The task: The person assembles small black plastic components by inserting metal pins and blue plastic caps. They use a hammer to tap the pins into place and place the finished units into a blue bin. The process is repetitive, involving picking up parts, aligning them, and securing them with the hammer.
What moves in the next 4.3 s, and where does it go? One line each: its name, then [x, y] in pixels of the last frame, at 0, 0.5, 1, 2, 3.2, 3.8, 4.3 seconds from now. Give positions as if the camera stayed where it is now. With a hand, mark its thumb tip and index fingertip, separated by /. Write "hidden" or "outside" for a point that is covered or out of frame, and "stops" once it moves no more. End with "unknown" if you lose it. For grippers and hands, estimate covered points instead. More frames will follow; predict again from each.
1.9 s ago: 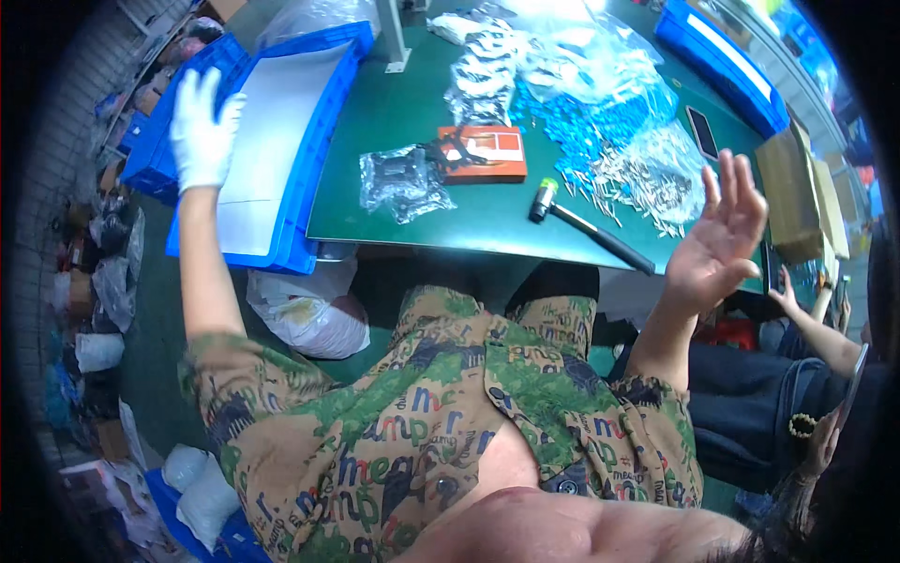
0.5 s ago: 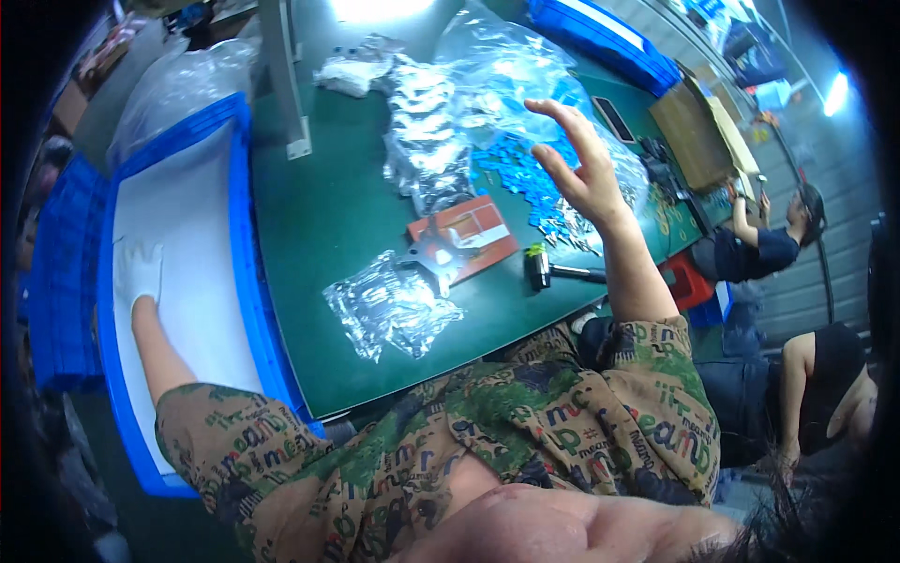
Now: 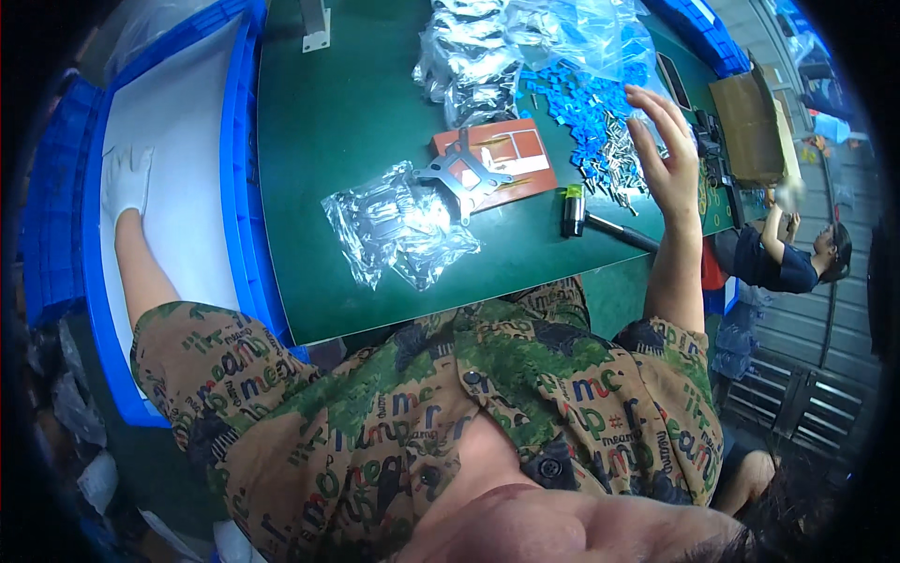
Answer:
black X-shaped bracket in clear bag: [361, 228] [361, 228] [361, 228] [360, 222] [157, 177] [161, 151] [161, 151]
left hand: [150, 151]/[125, 145] [147, 150]/[122, 145] [152, 148]/[125, 143] [150, 148]/[123, 143] [85, 153]/[115, 135] unknown
right hand: [629, 120]/[629, 97] [440, 247]/[408, 237] [344, 187]/[319, 182] [342, 192]/[330, 187] [144, 138]/[143, 130] [522, 71]/[510, 56] [560, 139]/[550, 122]

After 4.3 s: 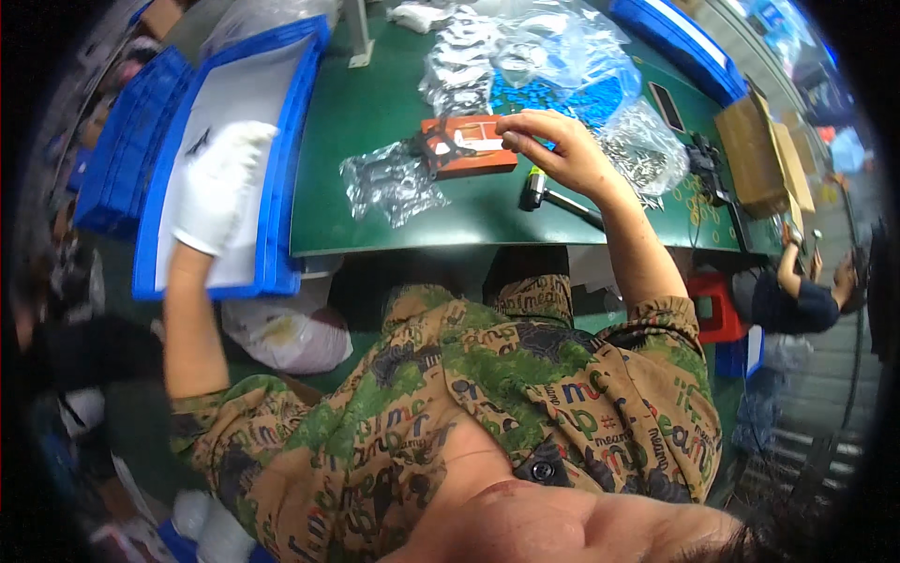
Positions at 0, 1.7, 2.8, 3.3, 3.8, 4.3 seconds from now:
bare black X-shaped bracket: [443, 145] [429, 144] [542, 239] [532, 236] [528, 272] [520, 278]
small metal pin: hidden hidden [576, 219] [534, 225] [515, 255] [510, 264]
left hand: [252, 147]/[269, 136] [406, 134]/[394, 106] [522, 236]/[525, 218] [525, 235]/[522, 218] [512, 269]/[518, 269] [509, 281]/[510, 282]
right hand: [515, 143]/[506, 129] [618, 202]/[616, 194] [581, 230]/[581, 223] [542, 234]/[541, 229] [528, 258]/[518, 243] [519, 264]/[513, 252]

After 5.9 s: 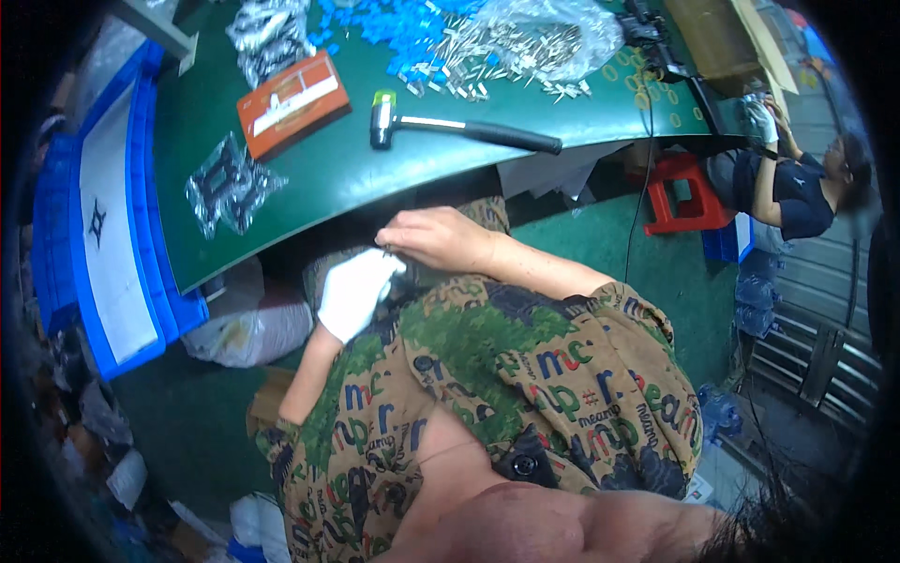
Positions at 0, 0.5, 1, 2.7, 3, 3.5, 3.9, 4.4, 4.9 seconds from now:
bare black X-shaped bracket: [398, 276] [403, 274] [403, 273] [406, 274] [407, 276] [417, 286] [416, 280] stops
small blue plastic cap: hidden hidden hidden [397, 242] [398, 249] [405, 264] [405, 254] [404, 241] [404, 249]
left hand: [388, 273]/[398, 269] [393, 275]/[404, 265] [393, 272]/[405, 263] [402, 271]/[407, 273] [401, 269]/[405, 272] [412, 282]/[415, 281] [410, 277]/[412, 277] [399, 274]/[409, 271] [400, 276]/[410, 275]
right hand: [398, 246]/[385, 238] [431, 65]/[429, 59] [415, 71]/[415, 61] [402, 247]/[411, 244] [404, 253]/[413, 249] [412, 268]/[423, 259] [403, 236]/[415, 234] [412, 242]/[424, 241] [412, 252]/[425, 248]

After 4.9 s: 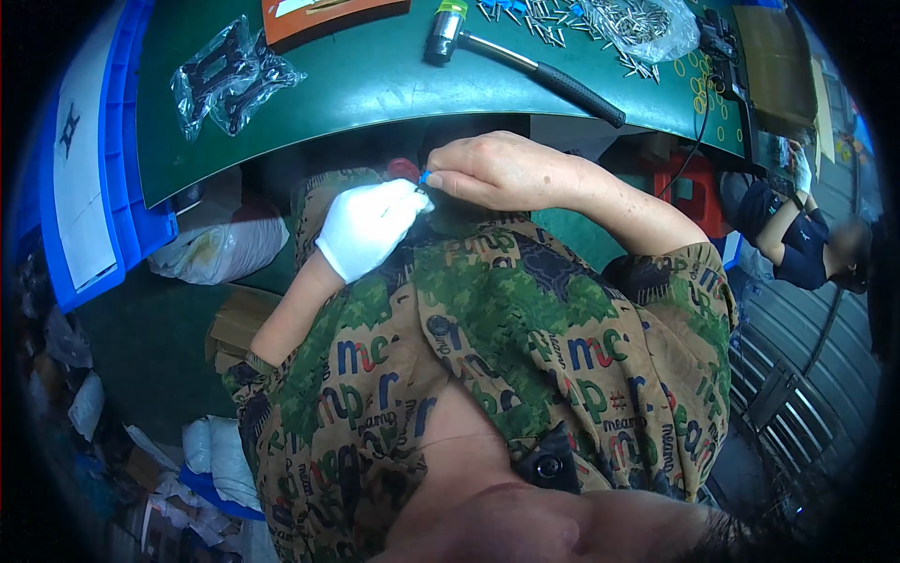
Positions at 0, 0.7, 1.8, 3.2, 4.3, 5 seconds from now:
bare black X-shaped bracket: [423, 213] [430, 234] [415, 157] [424, 142] [423, 166] [423, 200]
small blue plastic cap: [425, 177] [429, 204] hidden [397, 188] hidden hidden
small metal pin: hidden hidden hidden [566, 20] [416, 132] [414, 177]
left hand: [412, 206]/[421, 206] [426, 221]/[426, 224] [379, 167]/[392, 166] [408, 142]/[424, 114] [417, 159]/[427, 149] [411, 192]/[424, 187]
right hand: [436, 183]/[448, 181] [439, 210]/[449, 207] [584, 5]/outside [562, 34]/[562, 25] [430, 132]/[421, 118] [432, 173]/[408, 156]

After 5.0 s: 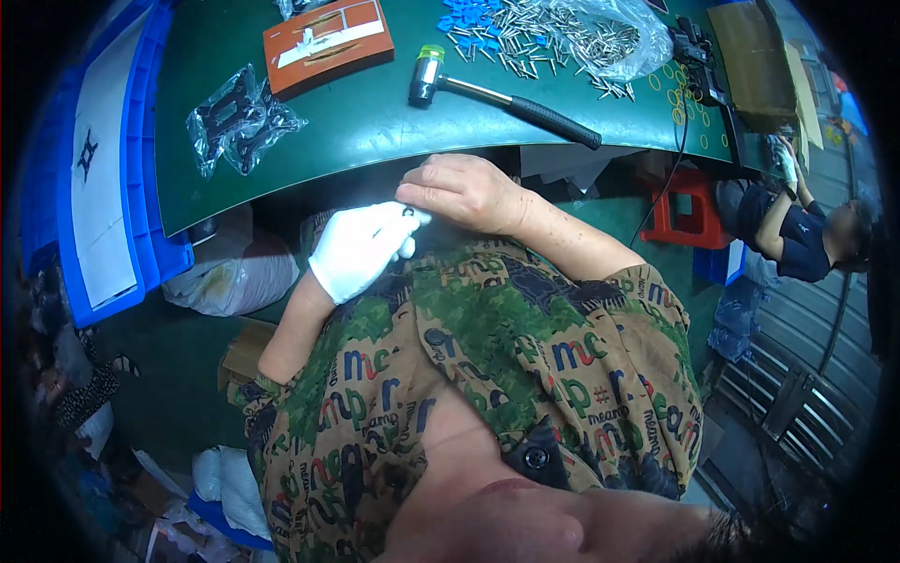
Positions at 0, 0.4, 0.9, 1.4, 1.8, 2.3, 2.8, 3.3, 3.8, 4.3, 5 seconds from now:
bare black X-shaped bracket: [418, 231] [419, 237] [413, 241] [417, 243] [418, 245] [415, 250] [419, 247] [427, 250] [438, 268] stops
small blue plastic cap: hidden hidden hidden hidden hidden [401, 223] [428, 202] [422, 225] [432, 243] [430, 242] [430, 234]
left hand: [406, 224]/[419, 219] [409, 232]/[421, 229] [408, 232]/[416, 232] [412, 232]/[418, 233] [408, 236]/[412, 239] [412, 237]/[408, 247] [411, 238]/[416, 245] [422, 245]/[415, 250] [434, 263]/[427, 266] [429, 262]/[421, 263] [421, 260]/[421, 254]
right hand: [424, 205]/[401, 191] [422, 213]/[402, 199] [478, 38]/[470, 28] [460, 43]/[452, 33] [415, 196]/[406, 188] [407, 229]/[406, 214] [431, 208]/[437, 201] [429, 230]/[437, 221] [442, 249]/[448, 241] [438, 243]/[446, 238] [439, 234]/[444, 232]

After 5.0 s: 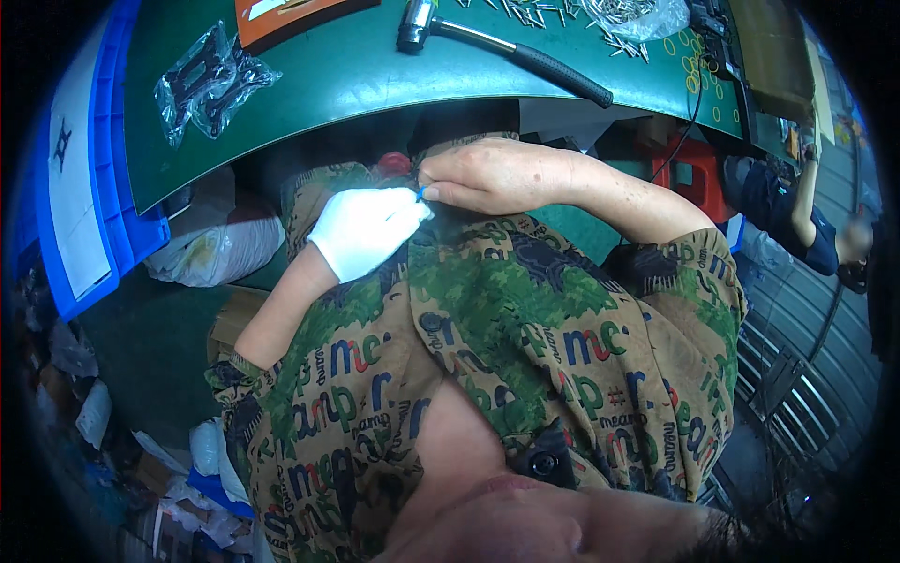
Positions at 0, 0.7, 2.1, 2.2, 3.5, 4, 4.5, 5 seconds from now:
bare black X-shaped bracket: [425, 225] [429, 228] [410, 151] [409, 150] [408, 190] [409, 198] [397, 207] [397, 209]
small blue plastic cap: [420, 193] [414, 202] [416, 196] [415, 196] [386, 231] hidden hidden hidden
small metal pin: hidden hidden outside outside [401, 159] [399, 168] hidden hidden
left hand: [411, 222]/[411, 214] [413, 211]/[420, 221] [384, 131]/[401, 120] [384, 130]/[401, 120] [397, 179]/[405, 176] [396, 193]/[408, 193] [385, 200]/[386, 193] [386, 202]/[386, 197]
right hand: [431, 194]/[437, 191] [420, 206]/[447, 216] [476, 16]/[470, 5] [471, 17]/[463, 6] [423, 158]/[397, 143] [408, 169]/[399, 155] outside outside

